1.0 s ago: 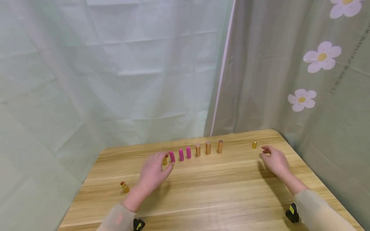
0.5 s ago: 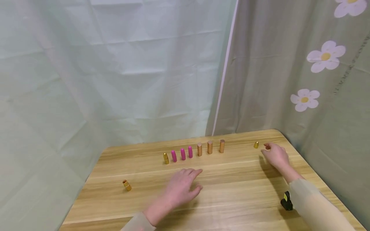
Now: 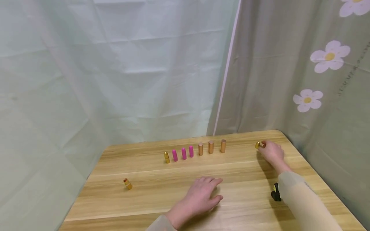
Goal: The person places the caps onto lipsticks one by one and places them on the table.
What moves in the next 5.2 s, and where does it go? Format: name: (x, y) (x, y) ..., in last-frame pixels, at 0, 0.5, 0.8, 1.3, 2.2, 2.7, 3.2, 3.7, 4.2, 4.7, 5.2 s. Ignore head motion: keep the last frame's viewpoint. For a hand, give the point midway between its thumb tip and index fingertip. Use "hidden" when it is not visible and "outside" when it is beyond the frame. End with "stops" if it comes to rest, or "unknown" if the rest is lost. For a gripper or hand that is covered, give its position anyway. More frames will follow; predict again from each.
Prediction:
gold bullet-shaped lipstick cap: (258, 145) (260, 143) (257, 143) (250, 146) (233, 161) (231, 164) (233, 163) (232, 163) stops
gold lipstick tube: (128, 184) (128, 184) (128, 184) (128, 184) (128, 184) (128, 184) (128, 184) (128, 183) (129, 183) (140, 182) (158, 178)
left hand: (217, 189) (219, 189) (216, 187) (208, 182) (194, 180) (156, 172) (117, 180) (121, 186) (123, 185) (136, 184) (153, 181)
right hand: (256, 145) (253, 145) (250, 143) (244, 145) (226, 160) (225, 163) (226, 162) (226, 163) (226, 163) (225, 163) (224, 164)

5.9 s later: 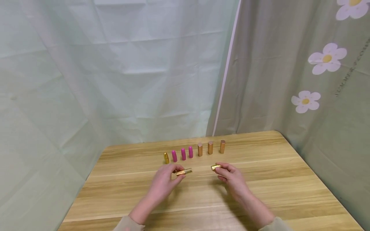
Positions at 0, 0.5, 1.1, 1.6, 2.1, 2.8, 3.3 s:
gold bullet-shaped lipstick cap: (216, 167) (208, 169) (203, 171) (204, 171) (203, 170) (161, 166) (156, 159)
gold lipstick tube: (183, 172) (192, 171) (194, 172) (195, 172) (195, 174) (162, 169) (157, 162)
left hand: (178, 175) (187, 174) (190, 175) (191, 174) (192, 176) (158, 171) (151, 165)
right hand: (210, 167) (202, 168) (197, 171) (198, 171) (196, 170) (215, 164) (230, 163)

